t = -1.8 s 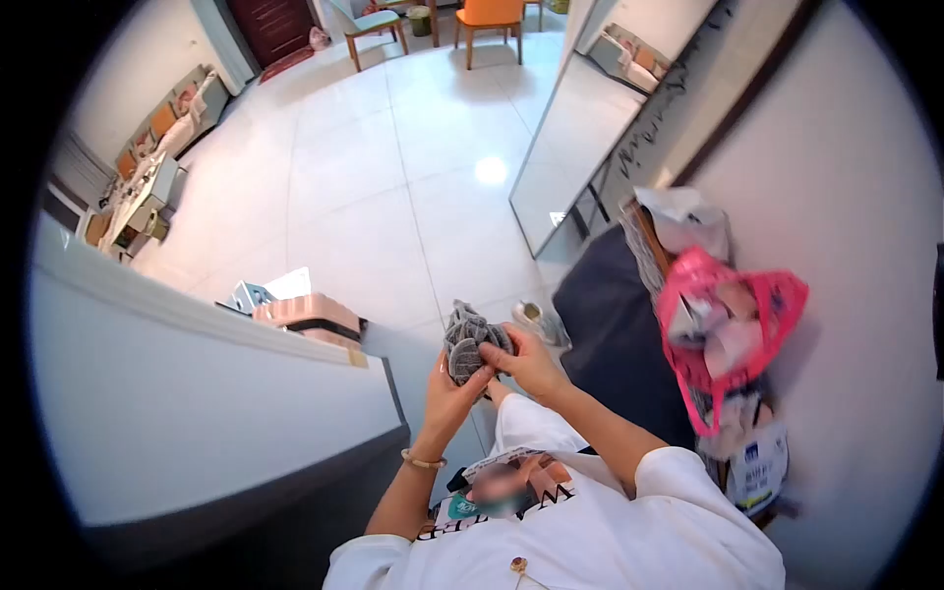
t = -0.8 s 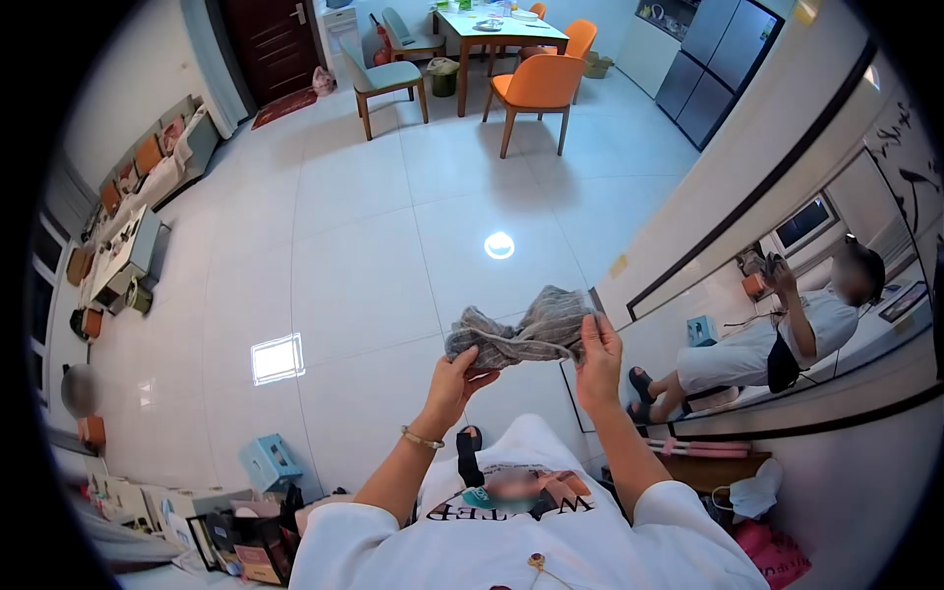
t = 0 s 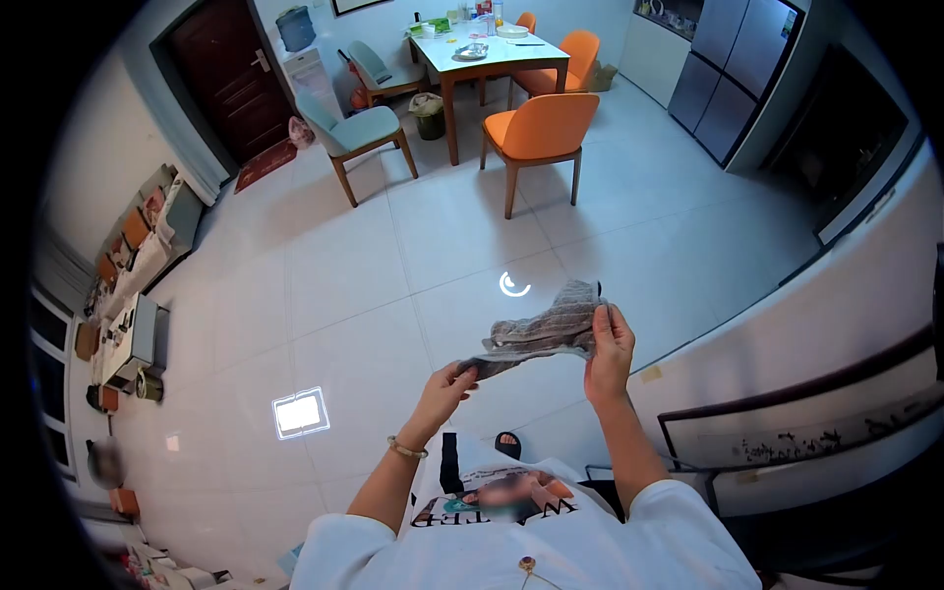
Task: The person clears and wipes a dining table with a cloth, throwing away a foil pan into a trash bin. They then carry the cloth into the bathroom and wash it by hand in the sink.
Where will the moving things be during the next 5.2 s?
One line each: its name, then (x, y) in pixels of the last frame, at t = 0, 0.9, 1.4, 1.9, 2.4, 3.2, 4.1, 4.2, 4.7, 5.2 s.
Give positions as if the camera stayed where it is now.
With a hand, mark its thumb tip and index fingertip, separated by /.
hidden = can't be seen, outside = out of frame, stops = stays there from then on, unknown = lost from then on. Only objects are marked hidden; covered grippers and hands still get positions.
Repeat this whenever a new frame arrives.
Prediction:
gray striped cloth: (543, 330) (470, 119) (465, 64) (471, 44) (446, 41) (534, 47) (509, 52) (523, 54) (490, 45) (512, 50)
round foil pan: (470, 52) (470, 52) (470, 52) (470, 52) (470, 52) (470, 52) (475, 51) (474, 52) (446, 46) (439, 47)
left hand: (476, 371)/(478, 370) (447, 129)/(451, 125) (443, 59)/(444, 67) (467, 43)/(469, 49) (445, 42)/(446, 46) (464, 47)/(467, 50) (462, 55)/(461, 58) (460, 57)/(460, 59) (432, 51)/(432, 53) (427, 54)/(427, 55)
right hand: (604, 306)/(587, 318) (500, 94)/(494, 100) (490, 54)/(490, 60) (475, 39)/(471, 43) (455, 28)/(453, 35) (529, 47)/(538, 47) (500, 58)/(503, 52) (513, 61)/(520, 54) (479, 51)/(487, 46) (505, 55)/(512, 51)

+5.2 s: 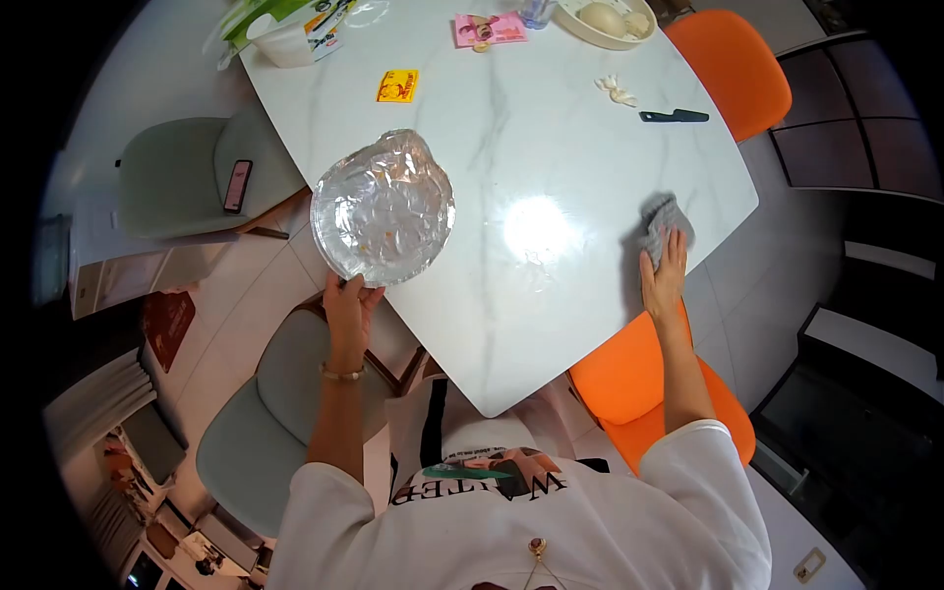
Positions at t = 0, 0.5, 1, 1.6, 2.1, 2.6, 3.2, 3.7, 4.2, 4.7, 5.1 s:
gray striped cloth: (665, 230) (521, 188) (583, 309) (562, 234) (541, 173) (539, 170) (472, 164) (445, 221) (525, 249) (436, 167) (588, 282)
round foil pan: (382, 209) (385, 212) (380, 199) (367, 206) (402, 238) (415, 212) (404, 215) stops
left hand: (360, 275)/(355, 261) (365, 278)/(360, 264) (361, 263)/(357, 251) (366, 270)/(355, 259) (394, 275)/(387, 270) (413, 238)/(413, 238) (417, 256)/(413, 253) (419, 263)/(420, 261) (434, 282)/(435, 283) (409, 288)/(411, 287) (424, 235)/(442, 237)
right hand: (643, 253)/(662, 225) (487, 224)/(505, 187) (543, 339)/(571, 303) unknown

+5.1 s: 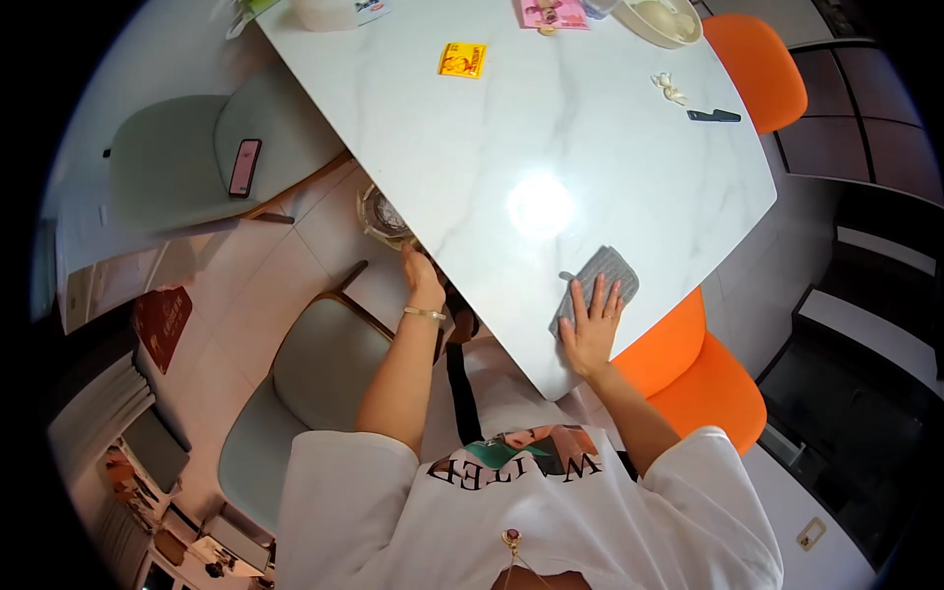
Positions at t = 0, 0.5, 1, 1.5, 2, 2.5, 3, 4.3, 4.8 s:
gray striped cloth: (597, 288) (520, 159) (714, 219) (672, 153) (647, 171) (647, 171) (647, 171) (646, 169) (700, 90)
crumpled white tissue scraps: (668, 88) (668, 88) (668, 88) (668, 88) (654, 81) (375, 198) hidden hidden hidden
left hand: (408, 237)/(429, 237) (393, 259)/(407, 263) (409, 241)/(414, 250) (397, 248)/(401, 253) (395, 242)/(406, 252) (404, 232)/(418, 242) (413, 233)/(424, 239) (398, 240)/(409, 248) (398, 237)/(398, 250)
right hand: (569, 315)/(579, 281) (484, 203)/(490, 161) (696, 225)/(713, 206) (645, 157)/(674, 139) (660, 97)/(664, 87) (406, 198)/(393, 183) (351, 235)/(333, 214) (620, 182)/(651, 148) (684, 77)/(698, 69)

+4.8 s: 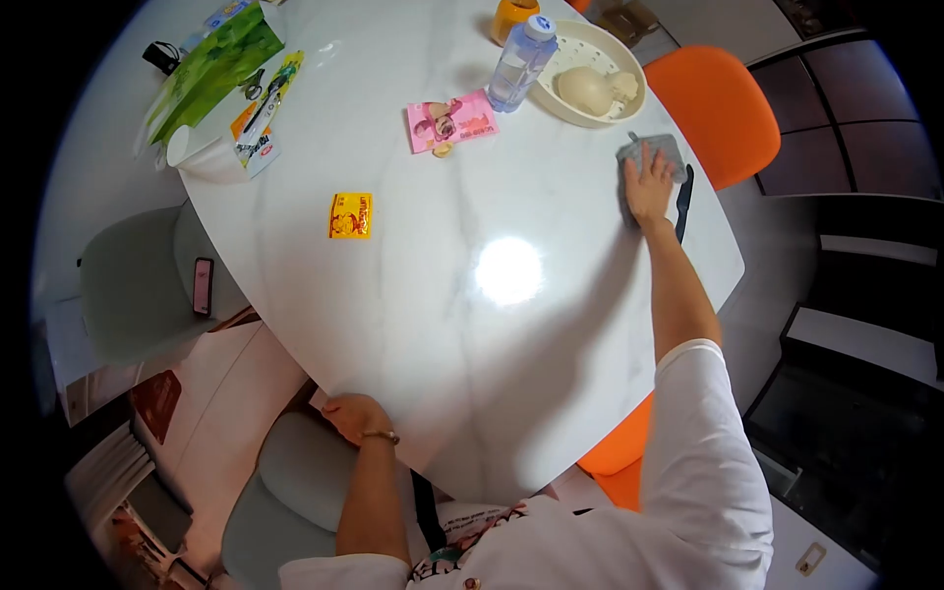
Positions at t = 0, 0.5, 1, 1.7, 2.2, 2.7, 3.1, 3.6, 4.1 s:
gray striped cloth: (651, 162) (531, 273) (534, 276) (580, 246) (642, 139) (500, 215) (628, 196) (462, 265) (507, 225)
black knife: (684, 204) (684, 204) (690, 225) (691, 282) stops
right hand: (626, 161)/(644, 144) (532, 297)/(540, 250) (666, 251)/(680, 238) (555, 285)/(577, 244) (614, 137)/(640, 122) (482, 254)/(502, 207) (593, 207)/(620, 178) (444, 327)/(436, 278) (468, 271)/(490, 226)

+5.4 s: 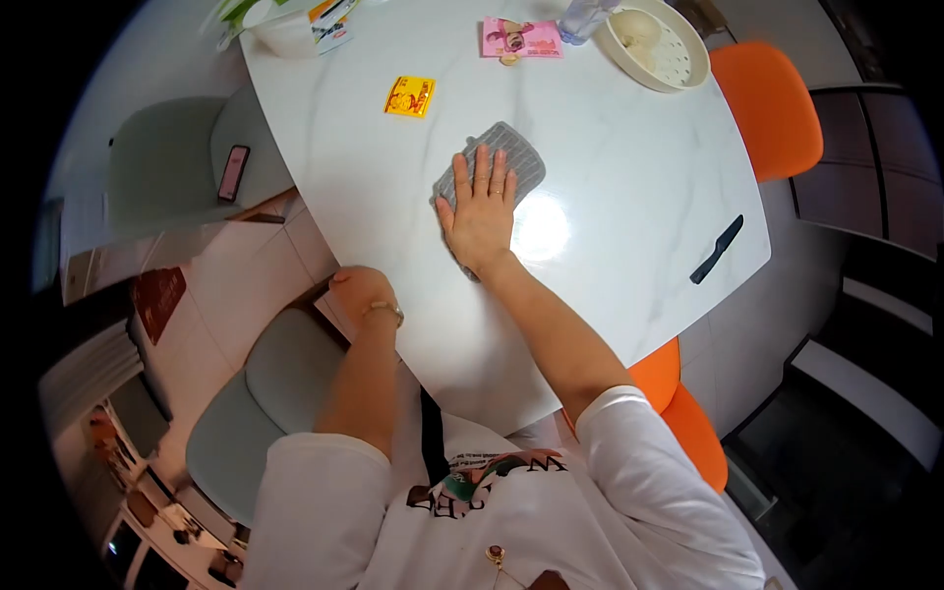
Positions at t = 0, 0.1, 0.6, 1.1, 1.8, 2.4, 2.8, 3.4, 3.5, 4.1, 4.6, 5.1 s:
gray striped cloth: (488, 180) (484, 196) (539, 230) (420, 200) (348, 207) (474, 294) (432, 258) (430, 257) (430, 257) hidden hidden hidden
left hand: (341, 276)/(351, 282) (340, 272)/(349, 280) (337, 275)/(349, 282) (347, 276)/(364, 279) (348, 312)/(367, 311) (357, 304)/(365, 298) (338, 235)/(340, 229) (332, 235)/(320, 223) (330, 235)/(316, 220) (310, 231)/(295, 219) (314, 211)/(313, 217) (336, 216)/(339, 232)
right hand: (442, 204)/(464, 160) (442, 232)/(459, 183) (493, 247)/(520, 204) (376, 236)/(376, 194) (320, 229)/(323, 202) (429, 336)/(436, 294) (384, 307)/(390, 263) stops

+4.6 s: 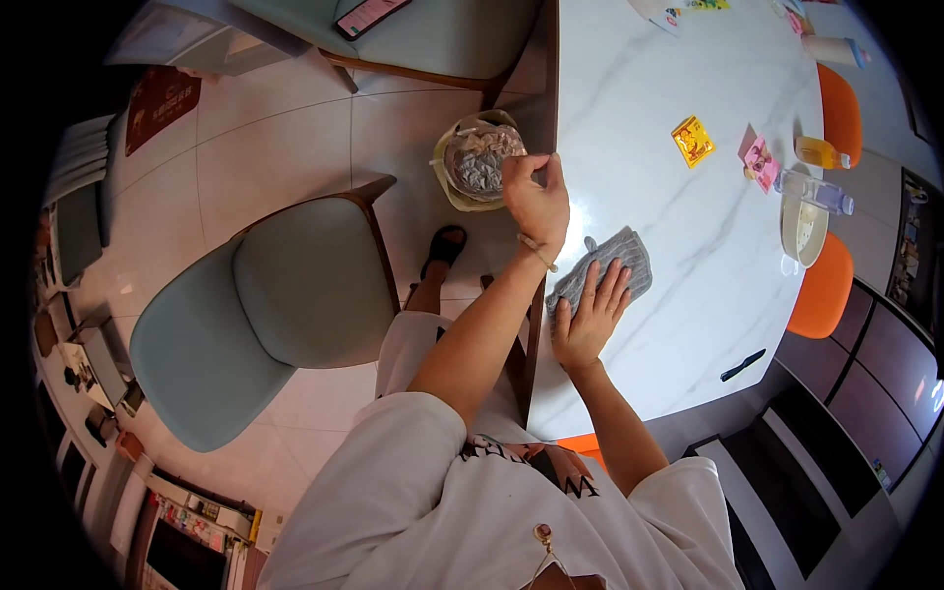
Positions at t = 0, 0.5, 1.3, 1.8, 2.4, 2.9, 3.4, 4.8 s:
gray striped cloth: hidden hidden (601, 274) (618, 258) (606, 276) (606, 276) (606, 276) (680, 231)
yellow sachet: (693, 140) (693, 140) (693, 140) (693, 140) (696, 137) (758, 314) stops
small beige food piece: (749, 174) (749, 174) (749, 174) (749, 174) (749, 174) (749, 174) (755, 202) (759, 270)
left hand: (558, 156)/(549, 160) (502, 147)/(489, 164) (488, 158)/(484, 160) (521, 199)/(528, 204) (520, 207)/(504, 211) (519, 206)/(502, 213) (516, 205)/(504, 213) (528, 204)/(512, 211)

